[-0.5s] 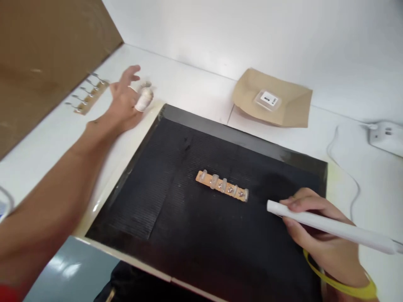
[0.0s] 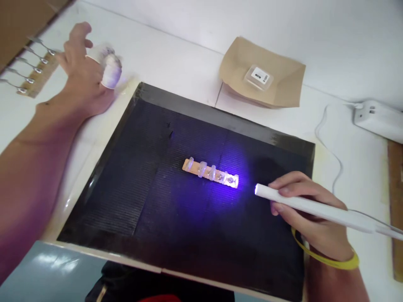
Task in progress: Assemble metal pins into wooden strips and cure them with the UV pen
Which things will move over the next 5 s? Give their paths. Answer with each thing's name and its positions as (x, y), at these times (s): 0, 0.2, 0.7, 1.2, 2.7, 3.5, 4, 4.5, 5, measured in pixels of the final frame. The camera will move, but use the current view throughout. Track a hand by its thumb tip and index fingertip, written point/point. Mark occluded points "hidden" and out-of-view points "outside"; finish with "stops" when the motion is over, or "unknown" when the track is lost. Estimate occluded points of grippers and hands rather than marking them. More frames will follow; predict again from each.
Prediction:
white UV pen: (314, 208) (327, 214) (328, 212) (331, 217) (320, 210) (315, 210) (312, 208) (306, 199) (304, 207)
left hand: (122, 66)/(93, 27) (125, 70)/(89, 23) (128, 64)/(112, 49) (121, 64)/(121, 71) (125, 69)/(114, 89) (120, 65)/(118, 86) (120, 65)/(116, 79) (114, 56)/(105, 58) (164, 133)/(171, 125)
right hand: (272, 201)/(279, 195) (281, 205)/(294, 199) (289, 208)/(307, 200) (292, 211)/(313, 205) (280, 202)/(287, 196) (279, 202)/(283, 193) (283, 205)/(278, 187) (283, 202)/(277, 181) (281, 216)/(271, 188)

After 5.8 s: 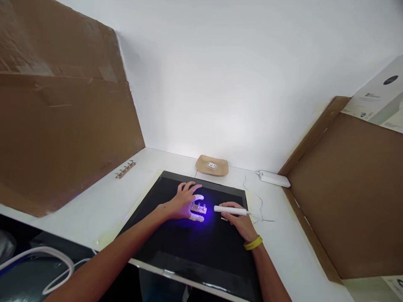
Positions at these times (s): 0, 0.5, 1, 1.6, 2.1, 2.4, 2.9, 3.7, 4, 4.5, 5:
left hand: (202, 221)/(203, 199) (206, 215)/(204, 206) (207, 218)/(205, 206) (191, 222)/(191, 191) (167, 200)/(166, 189) (172, 187)/(167, 179) (157, 184)/(149, 182) (163, 183)/(150, 178) stops

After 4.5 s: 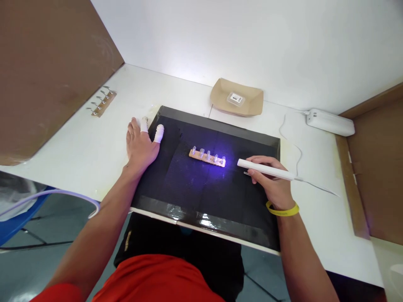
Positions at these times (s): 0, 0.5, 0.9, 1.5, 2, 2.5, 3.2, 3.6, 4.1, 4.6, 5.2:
white UV pen: (266, 169) (265, 168) (266, 169) (263, 167) (265, 171) (270, 172) (269, 173) (256, 204) (244, 200) (265, 164) (268, 155)
right hand: (248, 169)/(252, 162) (248, 169)/(253, 162) (248, 168)/(253, 162) (247, 166)/(251, 159) (246, 171)/(251, 164) (251, 173)/(258, 165) (248, 168)/(254, 162) (238, 190)/(246, 184) (226, 189)/(233, 183) (244, 165)/(249, 158) (241, 161)/(248, 152)

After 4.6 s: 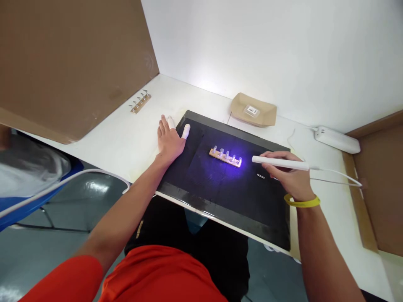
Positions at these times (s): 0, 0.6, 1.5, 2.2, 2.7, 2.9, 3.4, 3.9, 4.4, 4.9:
white UV pen: (281, 163) (287, 154) (283, 160) (284, 161) (279, 162) (275, 160) (288, 166) (377, 174) (305, 199) (291, 192)
left hand: (188, 125)/(168, 116) (187, 125)/(168, 113) (180, 125)/(163, 116) (180, 127)/(166, 117) unknown
right hand: (261, 163)/(265, 158) (262, 156)/(268, 150) (266, 161)/(273, 158) (266, 163)/(273, 159) (278, 158)/(274, 153) (276, 155)/(268, 154) (289, 148)/(283, 170) (355, 169)/(393, 193) (295, 194)/(306, 207) (282, 188)/(302, 208)

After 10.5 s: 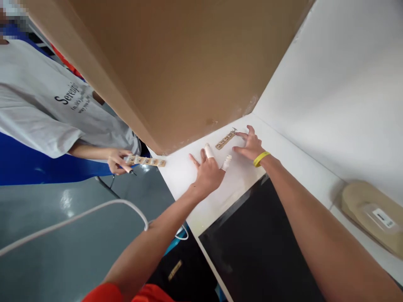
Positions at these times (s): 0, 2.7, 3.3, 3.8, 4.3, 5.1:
wooden strip with metal pins: (225, 140) (225, 140) (225, 140) (225, 140) (225, 140) (272, 228)
wooden strip with metal pins: (146, 161) (173, 160) (214, 153) (224, 148) stops
left hand: (228, 156)/(211, 141) (170, 173)/(157, 161) (216, 164)/(199, 149) (229, 174)/(213, 153) (299, 248)/(305, 204) (286, 230)/(290, 229)
right hand: (234, 148)/(241, 126) (187, 167)/(194, 141) (234, 159)/(240, 134) (286, 171)/(288, 138) outside outside

